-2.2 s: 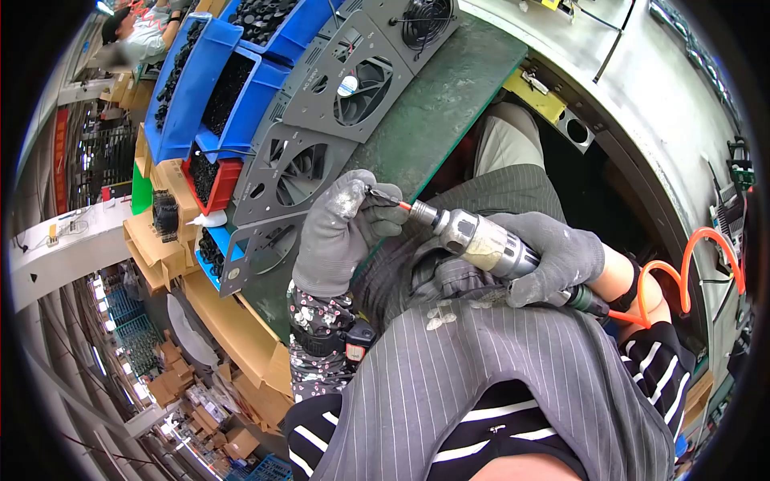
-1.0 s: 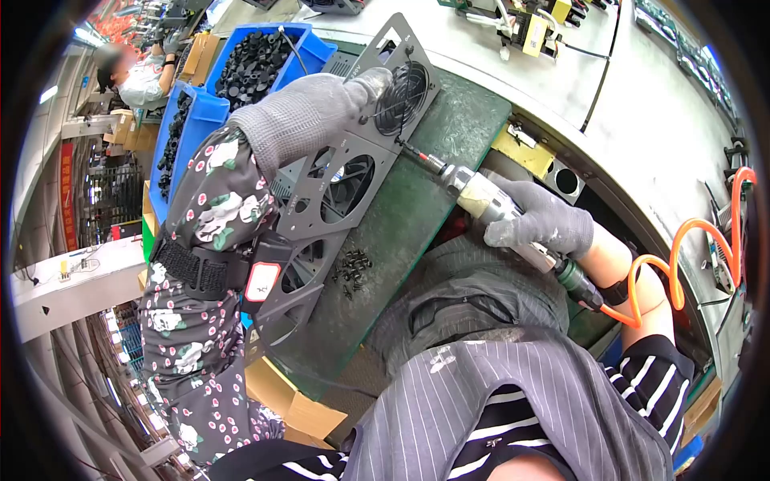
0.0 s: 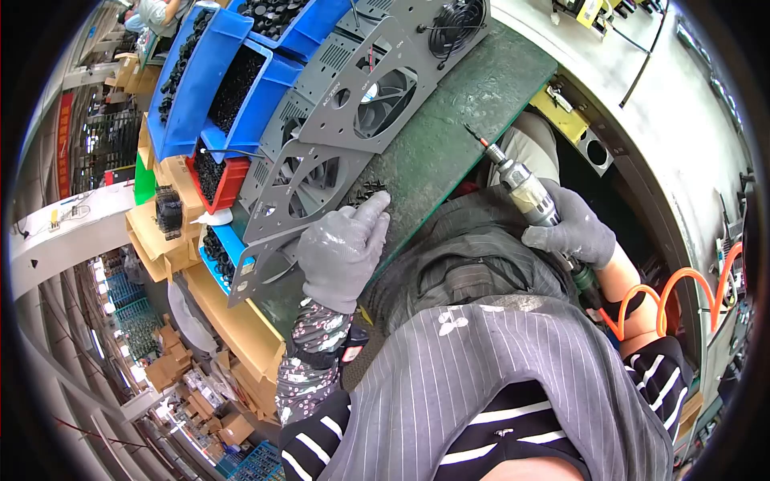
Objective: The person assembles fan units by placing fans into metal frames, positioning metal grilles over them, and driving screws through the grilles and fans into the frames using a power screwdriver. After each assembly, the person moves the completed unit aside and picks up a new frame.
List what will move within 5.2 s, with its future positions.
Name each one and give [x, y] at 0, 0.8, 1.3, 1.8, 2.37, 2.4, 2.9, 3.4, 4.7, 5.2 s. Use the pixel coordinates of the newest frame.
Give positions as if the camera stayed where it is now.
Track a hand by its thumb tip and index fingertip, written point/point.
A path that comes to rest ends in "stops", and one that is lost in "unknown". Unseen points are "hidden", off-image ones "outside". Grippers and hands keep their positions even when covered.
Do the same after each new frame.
power screwdriver with orange cord: [535, 203] [518, 235] [507, 261] [572, 178] [590, 116] [591, 115] [581, 109] [579, 131] [512, 217] [509, 220]
small black screw: hidden hidden [392, 196] [490, 87] [508, 22] [507, 20] [495, 26] [502, 23] hidden hidden
left hand: [385, 216]/[382, 199] [362, 199]/[366, 189] [363, 193]/[384, 180] [472, 218]/[459, 168] outside outside outside/[446, 5] outside [383, 191]/[374, 189] [397, 190]/[390, 178]
right hand: [528, 241]/[520, 194] [529, 282]/[498, 230] [529, 317]/[484, 264] [580, 233]/[546, 174] [590, 146]/[579, 121] [592, 144]/[584, 128] [579, 129]/[563, 120] [570, 150]/[556, 131] [501, 248]/[501, 201] [500, 255]/[497, 210]

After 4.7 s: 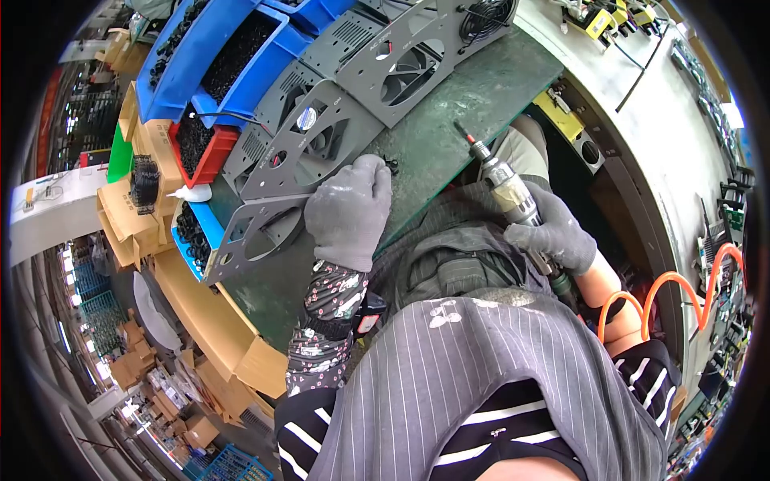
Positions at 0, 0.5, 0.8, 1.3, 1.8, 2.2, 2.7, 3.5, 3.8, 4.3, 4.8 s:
power screwdriver with orange cord: [516, 203] [512, 207] [518, 236] [512, 248] [521, 246] [530, 217] [523, 210] [516, 218] [518, 220] [510, 234] [550, 242]
black round wire grille: hidden hidden hidden hidden hidden hidden hidden hidden [139, 182] [98, 217] [363, 207]
small black screw: hidden hidden [398, 152] [406, 162] [419, 167] [445, 124] [441, 121] [440, 127] [441, 130] [424, 142] [437, 138]
left hand: [382, 170]/[372, 167] [398, 169]/[391, 156] [385, 145]/[398, 150] [386, 149]/[403, 150] [406, 157]/[417, 159] [361, 60]/[342, 21] [402, 44]/[381, 24] [146, 198]/[139, 198] [144, 196]/[136, 198] [95, 208]/[91, 207] [350, 211]/[344, 187]
right hand: [507, 233]/[503, 189] [505, 240]/[498, 199] [534, 292]/[489, 228] [531, 303]/[485, 235] [541, 303]/[489, 245] [545, 264]/[504, 212] [534, 258]/[500, 211] [528, 255]/[497, 202] [527, 259]/[498, 207] [516, 274]/[494, 224] [576, 311]/[518, 233]

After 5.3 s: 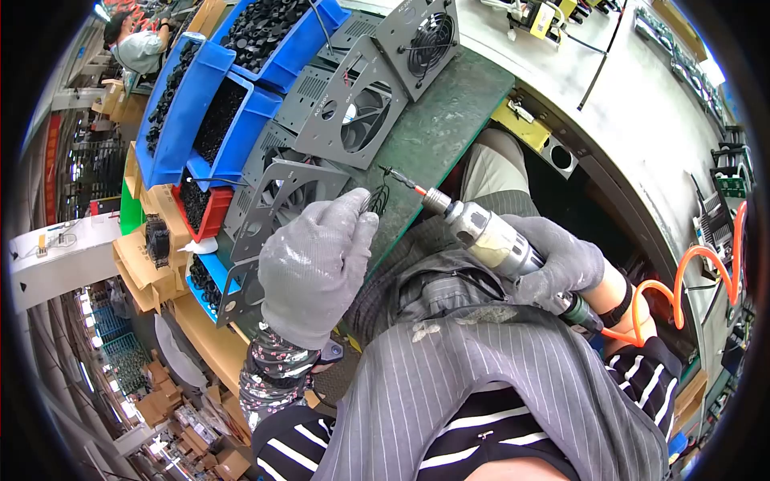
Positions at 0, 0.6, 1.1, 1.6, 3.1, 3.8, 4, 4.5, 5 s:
power screwdriver with orange cord: [498, 244] [504, 147] [493, 141] [494, 142] [497, 141] [492, 139] [496, 141] [466, 194] [464, 208]
black round wire grille: [368, 201] [385, 106] [367, 115] [371, 110] [364, 113] [357, 114] [361, 115] [361, 118] [370, 117]
black cooling fan: [353, 114] [353, 114] [353, 114] [358, 109] [336, 103] [347, 106] [344, 111] [354, 115] [365, 115]
small black screw: [386, 171] [379, 73] [383, 76] [393, 83] [407, 86] [393, 79] hidden hidden hidden
left hand: [369, 216]/[362, 194] [369, 144]/[357, 100] [277, 183]/[302, 132] [357, 128]/[357, 119] [337, 78]/[353, 92] [344, 82]/[361, 92] [334, 83]/[344, 95] [321, 117]/[314, 128] [295, 164]/[287, 117]
right hand: [519, 300]/[475, 245] [527, 189]/[483, 147] [518, 175]/[471, 147] [515, 176]/[476, 153] [516, 182]/[484, 159] [506, 175]/[473, 150] [515, 188]/[480, 151] [460, 227]/[448, 191] [463, 247]/[449, 204]

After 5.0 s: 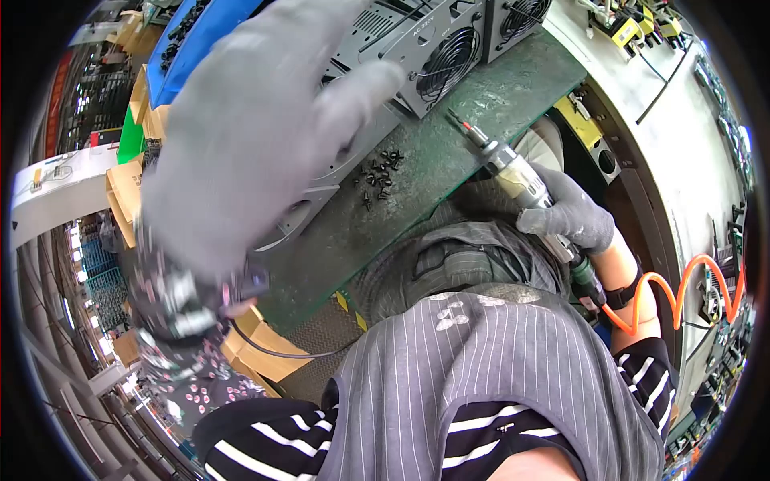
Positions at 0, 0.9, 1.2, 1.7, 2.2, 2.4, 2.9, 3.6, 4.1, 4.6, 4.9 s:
power screwdriver with orange cord: [525, 186] [520, 217] [507, 255] [523, 256] [536, 241] [542, 203] [523, 195] [517, 195] [520, 192] [533, 188] [526, 215]
small black screw: hidden hidden [394, 185] [401, 178] [430, 149] [436, 92] [411, 89] [402, 91] [401, 82] [403, 78] [404, 76]
left hand: [391, 81]/[384, 27] [381, 175]/[373, 170] [372, 180]/[375, 162] [401, 172]/[401, 149] [427, 157]/[424, 138] [424, 112]/[398, 78] [404, 46]/[382, 51] [394, 50]/[376, 54] [402, 48]/[381, 51] [425, 47]/[411, 20] [389, 195]/[380, 177]
right hand: [521, 227]/[504, 178] [529, 268]/[499, 214] [525, 320]/[488, 257] [537, 318]/[501, 258] [543, 308]/[508, 234] [552, 269]/[515, 195] [535, 262]/[500, 188] [521, 268]/[490, 186] [528, 249]/[493, 195] [547, 236]/[501, 199] [521, 249]/[505, 213]

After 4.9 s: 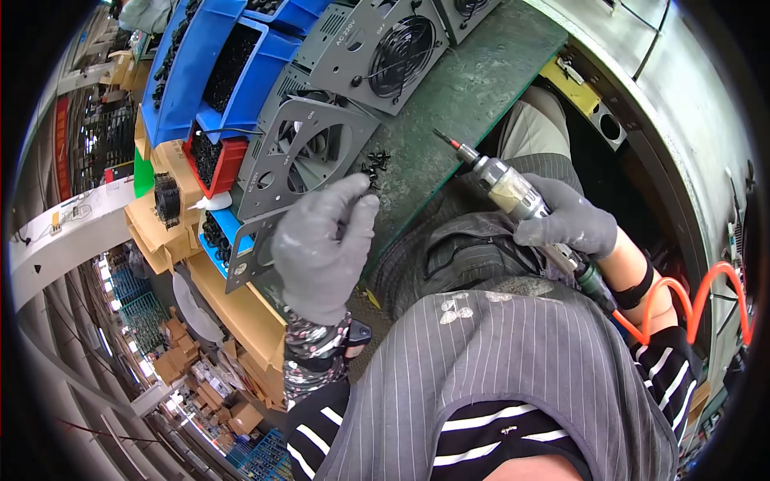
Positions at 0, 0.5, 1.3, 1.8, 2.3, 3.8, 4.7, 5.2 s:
power screwdriver with orange cord: [520, 200] [517, 204] [502, 250] [514, 244] [499, 179] [510, 195] [500, 243] [508, 241]
small black screw: hidden hidden [378, 192] [395, 182] [397, 103] stops
left hand: [368, 200]/[357, 184] [374, 183]/[360, 171] [361, 185]/[380, 186] [388, 180]/[396, 180] [373, 26]/[325, 38] [366, 163]/[362, 152] [373, 180]/[378, 178] [381, 176]/[387, 181]
right hand: [515, 239]/[500, 199] [510, 246]/[500, 200] [519, 318]/[479, 247] [533, 305]/[490, 244] [497, 216]/[480, 178] [511, 238]/[494, 195] [516, 307]/[485, 250] [525, 304]/[491, 244]

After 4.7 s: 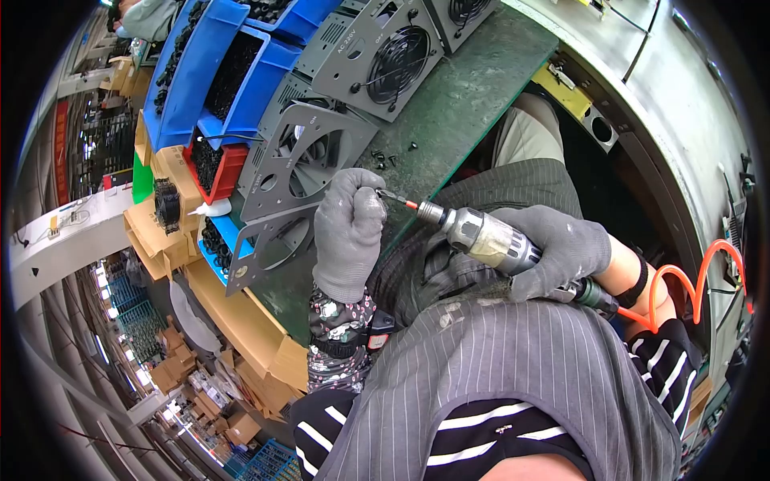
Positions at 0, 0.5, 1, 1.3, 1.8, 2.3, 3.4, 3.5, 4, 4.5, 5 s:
power screwdriver with orange cord: [496, 243] [503, 241] [531, 207] [544, 135] [537, 133] [535, 118] [528, 173] [526, 175] [523, 176] [521, 177] [515, 224]
grey metal fan frame: [379, 59] [379, 59] [379, 59] [379, 59] [375, 61] [380, 58] [393, 49] [398, 44] [391, 47] stops
black round wire grille: [398, 65] [398, 65] [398, 65] [398, 65] [389, 66] [391, 65] [405, 56] [408, 52] stops
black cooling fan: [393, 63] [393, 63] [393, 63] [393, 63] [385, 64] [387, 63] [401, 54] stops
small black screw: [381, 192] [388, 190] [421, 140] [450, 61] [431, 54] [430, 50] [447, 36] [448, 32] hidden hidden hidden
left hand: [372, 184]/[376, 183] [379, 180]/[385, 185] [378, 158]/[376, 146] [318, 36]/[282, 0] [383, 28]/[371, 40] [385, 31]/[375, 36] [407, 21]/[396, 28] [414, 13]/[401, 26] [388, 182]/[384, 151] [405, 160]/[400, 140] [384, 156]/[394, 160]
right hand: [513, 304]/[481, 251] [521, 301]/[487, 245] [550, 273]/[507, 203] [545, 177]/[530, 143] [540, 171]/[520, 134] [561, 141]/[513, 139] [524, 214]/[517, 174] [520, 218]/[521, 178] [517, 215]/[518, 176] [511, 214]/[516, 172] [523, 283]/[496, 220]

